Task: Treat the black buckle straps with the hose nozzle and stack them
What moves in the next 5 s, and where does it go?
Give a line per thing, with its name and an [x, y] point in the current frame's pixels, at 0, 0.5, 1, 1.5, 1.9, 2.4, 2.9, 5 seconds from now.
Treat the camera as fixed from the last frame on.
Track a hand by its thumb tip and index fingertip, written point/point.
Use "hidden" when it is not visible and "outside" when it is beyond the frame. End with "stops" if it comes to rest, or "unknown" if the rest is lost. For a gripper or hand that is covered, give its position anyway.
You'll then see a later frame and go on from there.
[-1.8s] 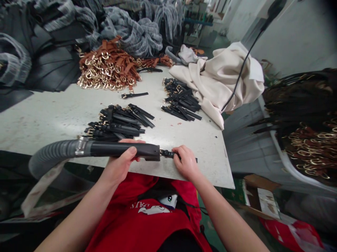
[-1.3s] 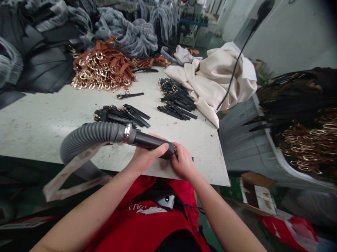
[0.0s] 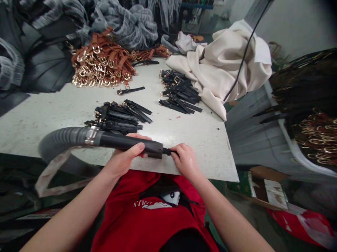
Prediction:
black nozzle on gray hose: [132, 144] [146, 144] [144, 143] [141, 146] [137, 142] [117, 151] [140, 142] hidden
black buckle strap: [173, 153] [176, 151] [176, 153] [175, 153] [176, 153] [173, 152] [174, 148] [185, 113]
black buckle strap: [131, 90] [131, 90] [131, 90] [131, 90] [131, 90] [131, 90] [131, 90] [124, 91]
left hand: [150, 144]/[148, 140] [156, 146]/[154, 141] [156, 139]/[154, 138] [152, 146]/[150, 142] [146, 140]/[144, 137] [127, 148]/[128, 144] [154, 144]/[152, 138] unknown
right hand: [173, 152]/[170, 151] [176, 151]/[172, 147] [178, 150]/[173, 144] [178, 150]/[173, 145] [178, 149]/[172, 147] [172, 153]/[172, 151] [173, 147]/[173, 148] [133, 97]/[128, 92]

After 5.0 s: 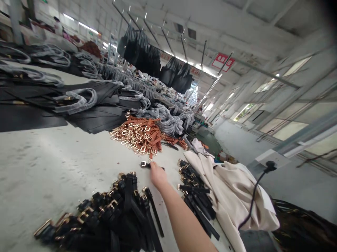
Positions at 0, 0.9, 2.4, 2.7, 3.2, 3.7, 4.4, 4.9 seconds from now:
black buckle strap: [152, 166] outside outside outside outside outside outside outside
right hand: [153, 172]/[151, 164] outside outside outside outside outside outside outside

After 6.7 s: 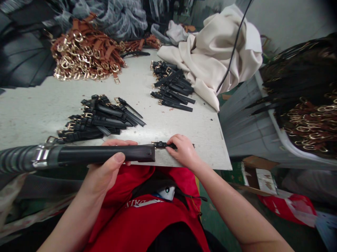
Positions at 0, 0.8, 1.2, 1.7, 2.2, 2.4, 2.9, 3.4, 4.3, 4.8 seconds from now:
black nozzle on gray hose: [108, 154] [124, 142] [126, 139] [131, 139] [149, 141] [114, 139] [121, 145] [130, 145] [147, 144] [145, 139]
black buckle strap: [172, 146] [174, 146] [174, 145] [173, 146] [178, 144] [171, 145] [172, 146] [173, 146] [180, 143] [180, 142]
left hand: [125, 152]/[126, 146] [140, 139]/[138, 135] [129, 133]/[129, 132] [155, 138]/[152, 133] [164, 142]/[160, 135] [127, 134]/[127, 132] [141, 142]/[139, 138] [144, 144]/[142, 139] [155, 144]/[152, 138] [154, 140]/[151, 135]
right hand: [169, 147]/[168, 146] [174, 146]/[168, 137] [174, 146]/[168, 138] [174, 146]/[169, 135] [175, 145]/[169, 134] [174, 145]/[168, 142] [174, 145]/[167, 145] [175, 145]/[168, 144] [177, 145]/[171, 138] [177, 145]/[172, 135]

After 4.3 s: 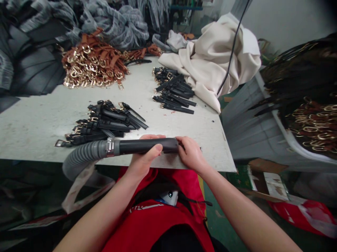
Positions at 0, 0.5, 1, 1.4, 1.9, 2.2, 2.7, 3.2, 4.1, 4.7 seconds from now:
black nozzle on gray hose: [148, 146] [147, 141] [137, 139] [101, 159] [148, 134] [154, 136] [149, 133] [122, 136] [138, 134] [102, 155]
black buckle strap: [182, 145] [182, 144] [181, 148] [175, 145] [179, 138] [181, 138] [179, 138] [176, 139] stops
left hand: [156, 145]/[153, 139] [155, 141]/[152, 137] [153, 138]/[152, 134] [111, 153]/[113, 147] [158, 133]/[155, 130] [165, 136]/[161, 131] [162, 131]/[159, 127] [136, 130]/[134, 128] [153, 132]/[150, 129] [118, 151]/[118, 146]
right hand: [179, 146]/[173, 140] [179, 146]/[173, 137] [180, 146]/[173, 137] [176, 145]/[171, 142] [176, 136]/[174, 138] [177, 135]/[174, 138] [178, 135]/[174, 134] [177, 134]/[174, 135] [178, 135]/[174, 135] [171, 141]/[170, 141]

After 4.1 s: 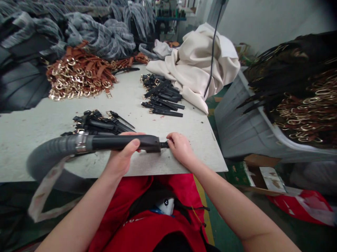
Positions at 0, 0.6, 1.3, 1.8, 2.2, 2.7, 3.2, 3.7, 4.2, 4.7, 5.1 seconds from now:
black nozzle on gray hose: [126, 143] [87, 169] [92, 172] [106, 160] [138, 144] [143, 143] [67, 179] [62, 187] [59, 188] [74, 184] [97, 171]
black buckle strap: [170, 145] [169, 144] [170, 145] [170, 144] [172, 144] [173, 144] [166, 134] [171, 116] stops
black buckle strap: [123, 120] [123, 120] [123, 120] [123, 120] [123, 120] [123, 120] [123, 120] [121, 122] [160, 144] [163, 141] [165, 146]
left hand: [141, 140]/[139, 136] [104, 163]/[105, 157] [106, 166]/[108, 159] [126, 155]/[124, 148] [156, 143]/[152, 136] [153, 141]/[150, 136] [79, 169]/[86, 162] [74, 178]/[81, 170] [70, 179]/[79, 172] [86, 177]/[95, 168] [118, 165]/[118, 158]
right hand: [170, 140]/[166, 140] [164, 146]/[162, 146] [165, 147]/[162, 148] [169, 145]/[164, 142] [170, 145]/[163, 136] [170, 144]/[164, 137] [168, 136]/[164, 133] [131, 125]/[131, 123] [177, 144]/[173, 143] [156, 145]/[154, 140] [158, 148]/[155, 143]

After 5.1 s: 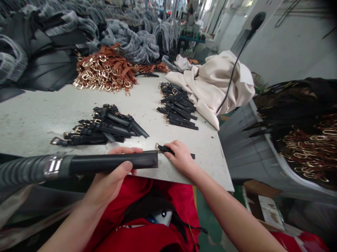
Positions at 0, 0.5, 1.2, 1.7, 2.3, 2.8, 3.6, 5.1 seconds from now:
black nozzle on gray hose: [114, 162] [146, 149] [119, 144] [130, 145] [132, 140] [132, 145] [138, 144] [125, 153]
left hand: [135, 160]/[133, 153] [156, 149]/[153, 144] [132, 140]/[129, 136] [148, 144]/[146, 139] [138, 135]/[138, 133] [145, 143]/[143, 139] [147, 143]/[146, 138] [138, 151]/[136, 145]
right hand: [166, 153]/[163, 147] [173, 152]/[167, 141] [173, 152]/[166, 146] [173, 152]/[166, 149] [174, 152]/[168, 148] [176, 152]/[169, 150] [175, 152]/[169, 148] [172, 156]/[170, 149]

